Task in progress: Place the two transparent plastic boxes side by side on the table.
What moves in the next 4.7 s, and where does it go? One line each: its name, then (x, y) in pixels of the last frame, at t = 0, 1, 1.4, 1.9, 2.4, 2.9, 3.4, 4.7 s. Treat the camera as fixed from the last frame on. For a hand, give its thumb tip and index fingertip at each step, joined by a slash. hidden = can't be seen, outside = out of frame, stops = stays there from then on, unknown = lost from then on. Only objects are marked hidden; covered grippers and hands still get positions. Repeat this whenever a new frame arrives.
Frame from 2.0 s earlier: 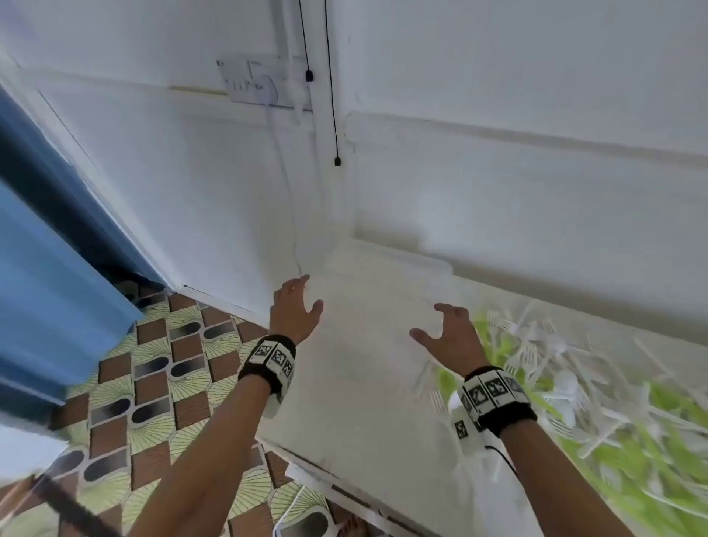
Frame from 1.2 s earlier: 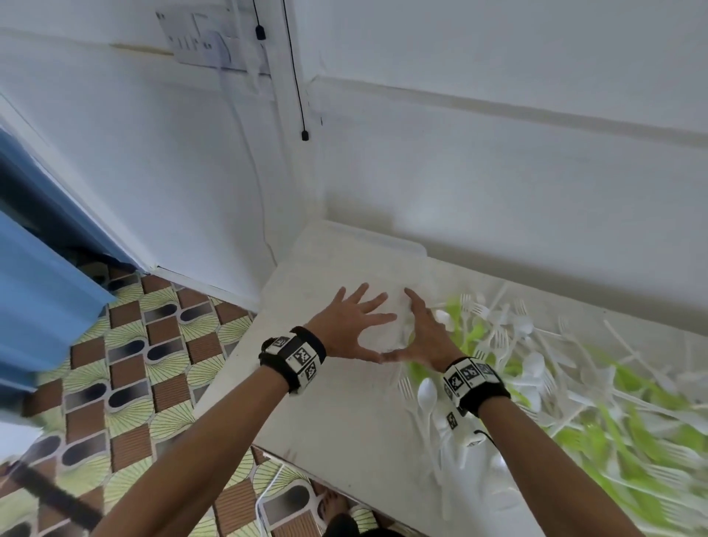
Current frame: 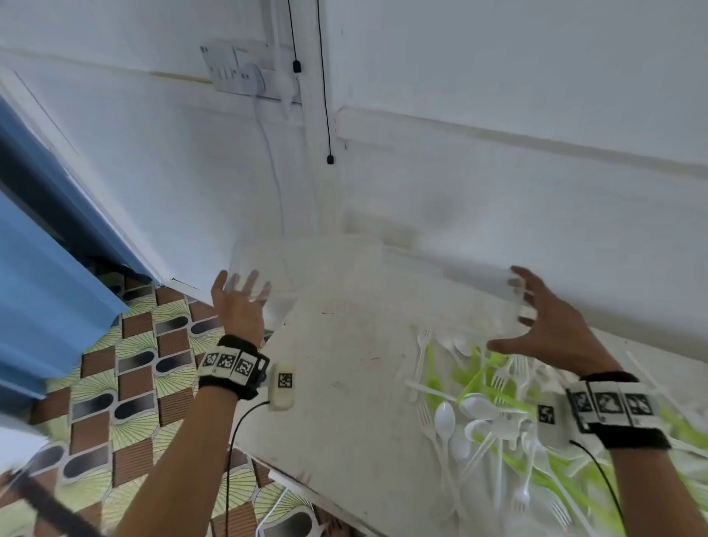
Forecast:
transparent plastic box: (376, 290) (369, 325) (356, 334) (364, 340) (353, 341) stops
left hand: (225, 273)/(233, 274) (287, 302)/(304, 306) (281, 295)/(299, 311) (298, 313)/(302, 319) (294, 305)/(289, 321) (407, 299)/(417, 275) (416, 291)/(428, 276) (303, 258)/(304, 264)
right hand: (489, 350)/(509, 268) (419, 363)/(447, 297) (403, 379)/(426, 311) (408, 380)/(436, 311) (411, 329)/(429, 312) (420, 325)/(448, 263) (415, 322)/(448, 262) (441, 307)/(475, 254)

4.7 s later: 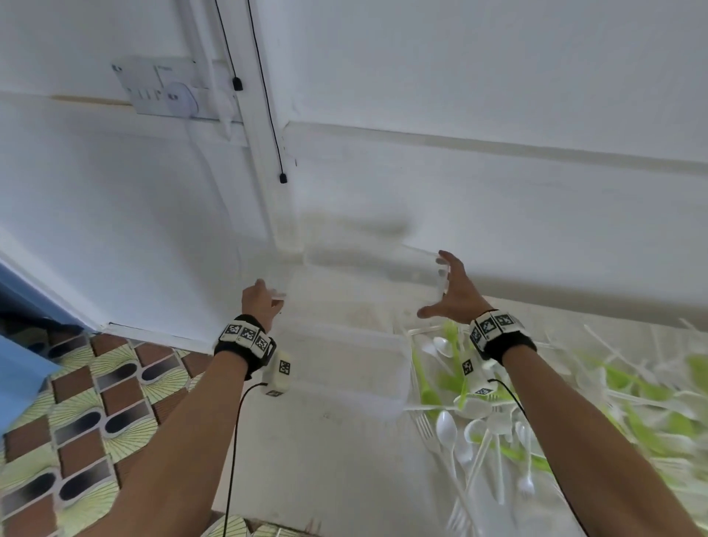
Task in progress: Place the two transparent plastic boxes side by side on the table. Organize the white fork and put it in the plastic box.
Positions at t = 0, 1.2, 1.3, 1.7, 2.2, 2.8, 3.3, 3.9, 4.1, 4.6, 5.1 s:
transparent plastic box: (348, 277) (340, 295) (340, 295) (343, 292) (347, 297) stops
bunch of white plastic forks: hidden hidden hidden hidden hidden hidden hidden hidden hidden (515, 376) (504, 385)
small bunch of white plastic forks: hidden hidden hidden hidden hidden hidden hidden hidden hidden (441, 468) (446, 419)
left hand: (268, 285)/(270, 291) (275, 281)/(280, 278) (278, 283)/(282, 286) (283, 286)/(281, 274) (297, 296)/(285, 279) (416, 381)/(421, 378) (431, 429)/(407, 422) (440, 419)/(433, 404) (443, 411)/(439, 398) (461, 509)/(438, 473) (451, 431)/(452, 422)
right hand: (420, 314)/(442, 257) (391, 299)/(404, 281) (394, 304)/(404, 281) (400, 322)/(408, 284) (411, 338)/(418, 340) (452, 303)/(448, 308) (475, 384)/(469, 372) (496, 393)/(506, 381) (498, 408)/(513, 401) (504, 409)/(504, 399) (502, 404)/(511, 396)

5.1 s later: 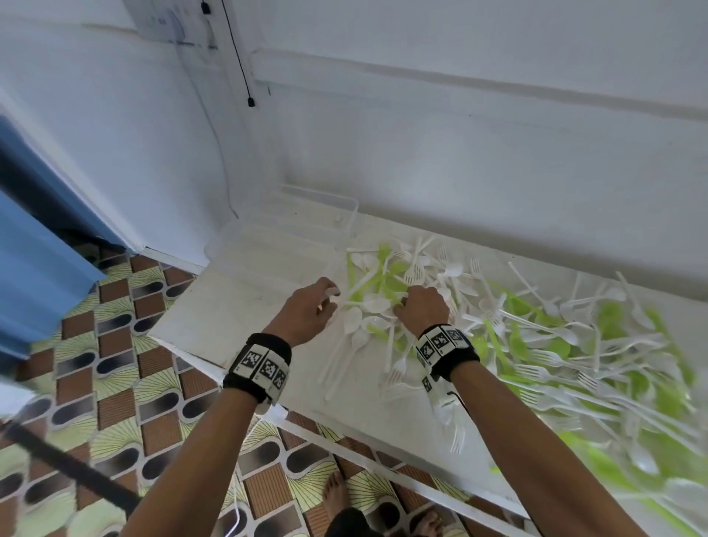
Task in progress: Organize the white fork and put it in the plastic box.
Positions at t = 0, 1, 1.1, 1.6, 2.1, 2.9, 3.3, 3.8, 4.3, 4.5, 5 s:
bunch of white plastic forks: (405, 292) (405, 290) (404, 290) (436, 265) (440, 237) (410, 255) (435, 223) (433, 255) (434, 268) stops
small bunch of white plastic forks: (331, 296) (367, 338) (370, 349) (372, 315) (372, 252) (384, 257) (387, 256) (390, 252) (393, 255) (397, 254) (374, 235)
left hand: (333, 305)/(336, 299) (358, 366)/(384, 359) (367, 383)/(384, 375) (384, 317)/(385, 311) (393, 251)/(378, 252) (395, 268)/(376, 264) (394, 257)/(375, 265) (396, 261)/(386, 258) (402, 262)/(386, 255) (400, 262)/(389, 255) (378, 233)/(381, 235)
right hand: (398, 305)/(411, 303) (396, 297)/(404, 299) (394, 298)/(403, 301) (422, 271)/(435, 273) (440, 233)/(447, 230) (409, 258)/(415, 253) (419, 211)/(425, 224) (423, 255)/(430, 249) (420, 268)/(433, 262) (428, 270)/(435, 267) (421, 267)/(426, 268)

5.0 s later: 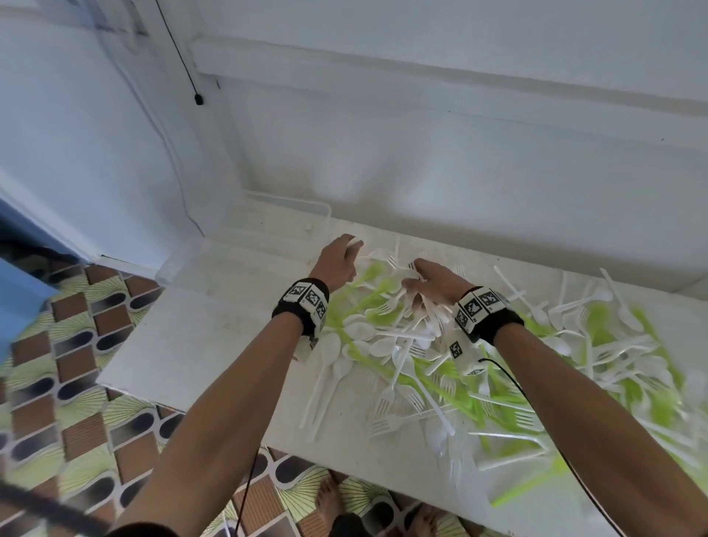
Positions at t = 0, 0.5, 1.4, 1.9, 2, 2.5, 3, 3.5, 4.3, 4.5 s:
bunch of white plastic forks: (414, 280) (390, 292) (456, 257) (462, 291) (461, 290) (426, 265) (396, 267) (445, 238) (426, 342) (424, 377)
small bunch of white plastic forks: (351, 248) (335, 258) (380, 274) (413, 282) (416, 282) (376, 261) (348, 255) (394, 275) (394, 388) (391, 381)
left hand: (354, 246)/(358, 247) (339, 249)/(344, 260) (392, 279)/(370, 288) (421, 292)/(409, 291) (422, 295)/(413, 297) (384, 266)/(374, 264) (365, 248)/(353, 256) (402, 285)/(389, 289) (389, 389)/(394, 386) (392, 381)/(397, 374)
right hand: (404, 282)/(409, 282) (393, 303)/(391, 278) (452, 258)/(449, 268) (451, 287)/(459, 292) (451, 289)/(457, 294) (419, 267)/(433, 257) (391, 272)/(402, 268) (434, 223)/(435, 236) (418, 365)/(425, 331) (415, 399)/(418, 382)

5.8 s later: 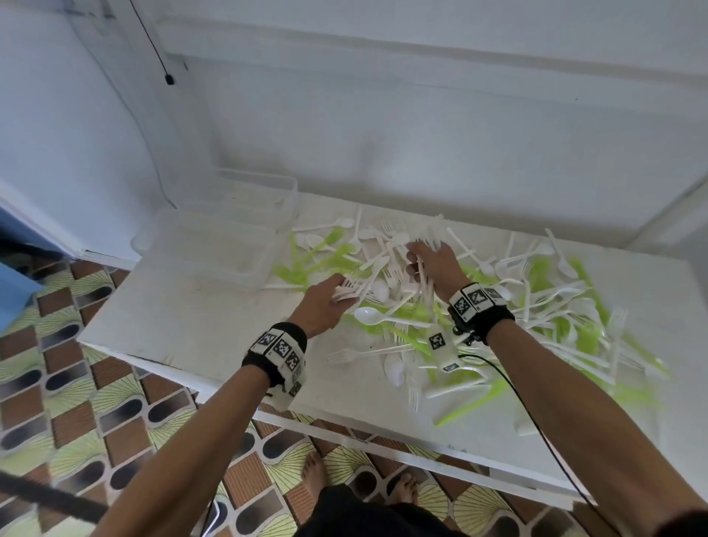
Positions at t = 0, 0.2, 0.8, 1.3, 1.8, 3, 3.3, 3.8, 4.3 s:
bunch of white plastic forks: (427, 252) (397, 250) (400, 249) (425, 228) (414, 229) (348, 201) (331, 196) (322, 191) (311, 197)
small bunch of white plastic forks: (346, 292) (359, 324) (357, 321) (343, 270) (329, 255) (314, 224) (298, 218) (304, 229) (302, 227)
left hand: (355, 298)/(345, 298) (376, 345)/(359, 323) (360, 336)/(358, 321) (351, 278)/(346, 274) (335, 259)/(341, 253) (322, 195)/(333, 203) (301, 192)/(318, 196) (311, 192)/(320, 201) (300, 187)/(309, 199)
right hand: (410, 247)/(412, 251) (393, 261)/(409, 251) (390, 263)/(407, 266) (404, 232)/(416, 241) (400, 224)/(399, 230) (329, 197)/(332, 205) (313, 196)/(311, 200) (310, 196)/(310, 204) (290, 206)/(303, 210)

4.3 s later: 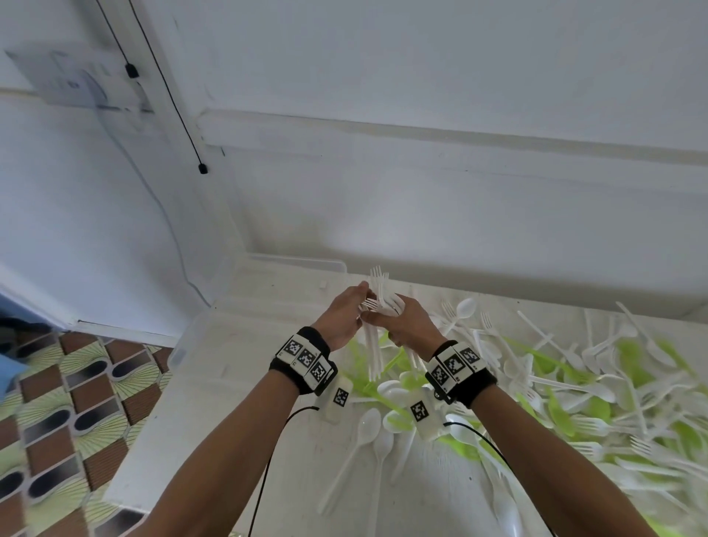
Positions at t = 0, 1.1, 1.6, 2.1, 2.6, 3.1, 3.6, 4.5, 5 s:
bunch of white plastic forks: (386, 301) (403, 304) (399, 311) (405, 328) (409, 321) (407, 322) (407, 312) (393, 318) (405, 311)
small bunch of white plastic forks: (371, 330) (358, 334) (364, 336) (357, 331) (336, 320) (359, 329) (382, 345) (370, 312) (355, 304)
left hand: (365, 283)/(376, 297) (358, 286)/(359, 291) (386, 303)/(392, 311) (384, 308)/(384, 315) (370, 303)/(357, 303) (356, 288)/(363, 299) (379, 300)/(390, 302) (368, 289)/(381, 297) (355, 291)/(360, 296)
right hand: (363, 313)/(377, 315) (381, 311)/(389, 310) (373, 311)/(371, 322) (387, 307)/(370, 317) (388, 310)/(385, 317) (385, 306)/(385, 314) (378, 306)/(384, 310) (375, 315)/(376, 313) (382, 318)/(387, 314)

